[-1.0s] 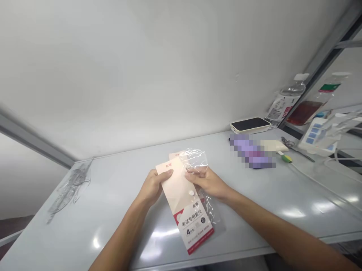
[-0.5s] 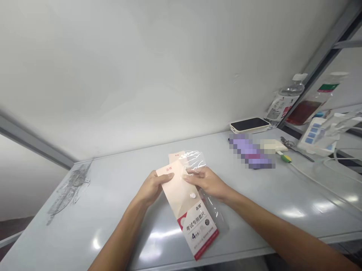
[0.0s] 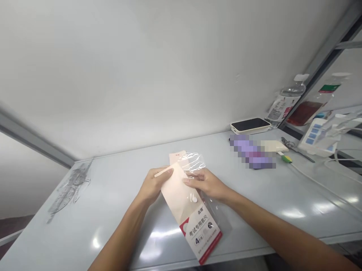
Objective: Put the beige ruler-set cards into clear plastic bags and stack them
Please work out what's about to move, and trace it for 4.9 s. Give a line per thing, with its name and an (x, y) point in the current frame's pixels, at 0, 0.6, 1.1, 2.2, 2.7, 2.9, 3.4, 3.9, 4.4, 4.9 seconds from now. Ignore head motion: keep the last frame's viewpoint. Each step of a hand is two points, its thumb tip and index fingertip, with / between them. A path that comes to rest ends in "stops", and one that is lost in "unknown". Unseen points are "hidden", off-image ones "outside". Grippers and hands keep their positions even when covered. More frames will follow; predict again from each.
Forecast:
beige ruler-set card: (188, 209) (190, 209) (189, 207) (190, 211) (194, 214) (196, 214) (186, 202) (184, 192) (184, 180) (188, 174)
clear plastic snap bag: (204, 196) (205, 196) (204, 194) (206, 197) (206, 200) (208, 201) (196, 195) (193, 191) (191, 178) (193, 172)
left hand: (174, 170)/(179, 176) (174, 172)/(175, 176) (170, 165)/(169, 174) (171, 172)/(170, 182) (177, 175)/(174, 173) (178, 177)/(178, 175) (172, 167)/(176, 172) (179, 172)/(180, 174) (169, 167)/(165, 180) (176, 172)/(169, 185)
right hand: (185, 181)/(181, 182) (186, 184)/(185, 190) (186, 181)/(180, 175) (185, 185)/(180, 187) (186, 190)/(188, 195) (186, 193)/(189, 196) (187, 179)/(193, 188) (185, 180)/(181, 179) (189, 173)/(183, 168) (189, 172)/(185, 172)

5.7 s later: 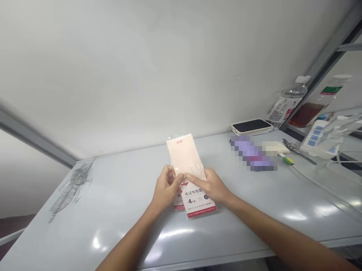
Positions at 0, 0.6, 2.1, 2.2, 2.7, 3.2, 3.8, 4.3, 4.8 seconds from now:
beige ruler-set card: (191, 175) (190, 178) (186, 180) (185, 179) (191, 174) (193, 178) (190, 174) (191, 171) (168, 173)
clear plastic snap bag: (192, 175) (190, 178) (187, 180) (186, 179) (191, 173) (192, 178) (190, 174) (192, 169) (209, 164)
left hand: (183, 175)/(179, 177) (183, 175)/(184, 182) (184, 181)/(173, 183) (178, 180)/(174, 186) (181, 175)/(181, 180) (183, 180)/(185, 182) (181, 177)/(182, 178) (177, 173)/(182, 174) (160, 166)/(159, 173)
right hand: (188, 176)/(187, 182) (188, 178)/(184, 186) (193, 174)/(198, 180) (192, 175)/(198, 181) (191, 171)/(189, 171) (190, 177)/(193, 188) (190, 175)/(193, 186) (193, 170)/(189, 171) (206, 155)/(207, 164)

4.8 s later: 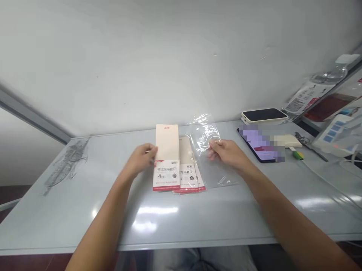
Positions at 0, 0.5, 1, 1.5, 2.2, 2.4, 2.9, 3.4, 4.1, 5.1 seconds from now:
beige ruler-set card: (167, 157) (152, 158) stops
beige ruler-set card: (187, 163) (187, 163) (192, 163) (194, 166) (194, 173) (194, 174) (192, 173) (192, 174) (192, 173) (181, 149)
clear plastic snap bag: (212, 151) (220, 154) stops
clear plastic snap bag: (187, 163) (187, 163) (192, 163) (193, 166) (193, 173) (193, 174) (192, 173) (192, 174) (193, 174) (195, 148)
left hand: (158, 149)/(157, 156) (178, 161)/(167, 163) (179, 165)/(179, 169) (183, 169)/(186, 166) (184, 173)/(183, 181) (185, 174)/(185, 179) (184, 173)/(183, 181) (185, 171)/(184, 183) (185, 172)/(186, 175) (171, 149)/(169, 157)
right hand: (210, 142)/(209, 152) (219, 144)/(224, 136) (191, 162)/(189, 165) (196, 171)/(192, 172) (201, 180)/(199, 182) (199, 180)/(198, 183) (194, 178)/(196, 182) (196, 180)/(197, 183) (195, 176)/(198, 182) (201, 151)/(202, 160)

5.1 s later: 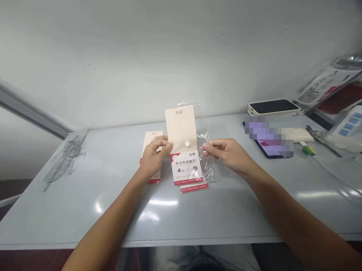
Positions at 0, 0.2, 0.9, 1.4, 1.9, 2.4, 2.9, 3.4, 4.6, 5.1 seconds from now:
beige ruler-set card: (184, 145) (177, 144) (151, 151) stops
beige ruler-set card: (193, 185) (193, 185) (193, 185) (187, 159) (197, 159) (195, 165) (196, 167) (197, 171) (197, 174) (196, 161)
clear plastic snap bag: (198, 143) (204, 138) (229, 152) (229, 148) stops
clear plastic snap bag: (194, 185) (194, 185) (194, 185) (188, 159) (197, 159) (195, 165) (195, 167) (197, 171) (196, 174) (196, 160)
left hand: (172, 145)/(170, 152) (165, 141)/(162, 149) (177, 155)/(164, 157) (176, 161)/(174, 168) (187, 162)/(186, 155) (183, 168)/(186, 165) (184, 168)/(184, 174) (188, 170)/(184, 179) (188, 172)/(186, 180) (184, 158)/(183, 154)
right hand: (204, 146)/(205, 155) (212, 141)/(214, 151) (229, 144)/(236, 138) (202, 151)/(201, 155) (196, 160)/(193, 164) (196, 162)/(200, 174) (199, 162)/(209, 174) (199, 165)/(206, 177) (196, 166)/(206, 177) (197, 157)/(202, 169)

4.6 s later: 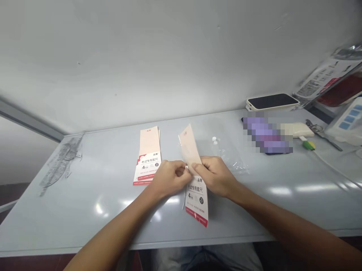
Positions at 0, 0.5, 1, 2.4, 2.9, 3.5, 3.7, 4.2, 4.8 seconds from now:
beige ruler-set card: (195, 175) (193, 161) (192, 148) (178, 149) (178, 150) (176, 149) (177, 148) (167, 146) (152, 151)
clear plastic snap bag: (194, 175) (193, 161) (191, 146) (200, 143) (200, 143) (202, 141) (203, 141) (215, 139) (223, 151)
left hand: (186, 172)/(185, 181) (181, 158)/(181, 154) (174, 150)/(171, 147) (175, 149)/(175, 156) (175, 149)/(175, 154) (175, 148)/(175, 147) (175, 149)/(176, 143) (165, 145)/(156, 132) (159, 143)/(157, 155)
right hand: (194, 166)/(204, 177) (195, 156)/(200, 169) (197, 149)/(196, 152) (203, 141)/(203, 145) (203, 142)/(203, 146) (206, 139)/(205, 142) (206, 138)/(207, 142) (217, 132)/(217, 134) (213, 139)/(214, 149)

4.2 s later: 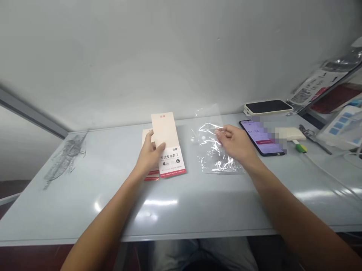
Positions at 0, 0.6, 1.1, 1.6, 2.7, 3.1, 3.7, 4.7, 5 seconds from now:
beige ruler-set card: (168, 145) (154, 149) (153, 147) (153, 147) (150, 145) (173, 142) (178, 139) (178, 144) (177, 143)
clear plastic snap bag: (214, 140) (221, 150) (224, 151) (224, 151) (223, 153) (209, 149) (212, 136) (208, 143) (208, 143)
left hand: (166, 143)/(159, 131) (161, 140)/(159, 153) (165, 147)/(152, 154) unknown
right hand: (216, 133)/(216, 135) (211, 138)/(213, 148) (213, 137)/(219, 144) (215, 146)/(233, 150) (217, 142)/(229, 143) (210, 140)/(223, 145) (216, 140)/(219, 150) (212, 135)/(203, 123) (213, 135)/(203, 122)

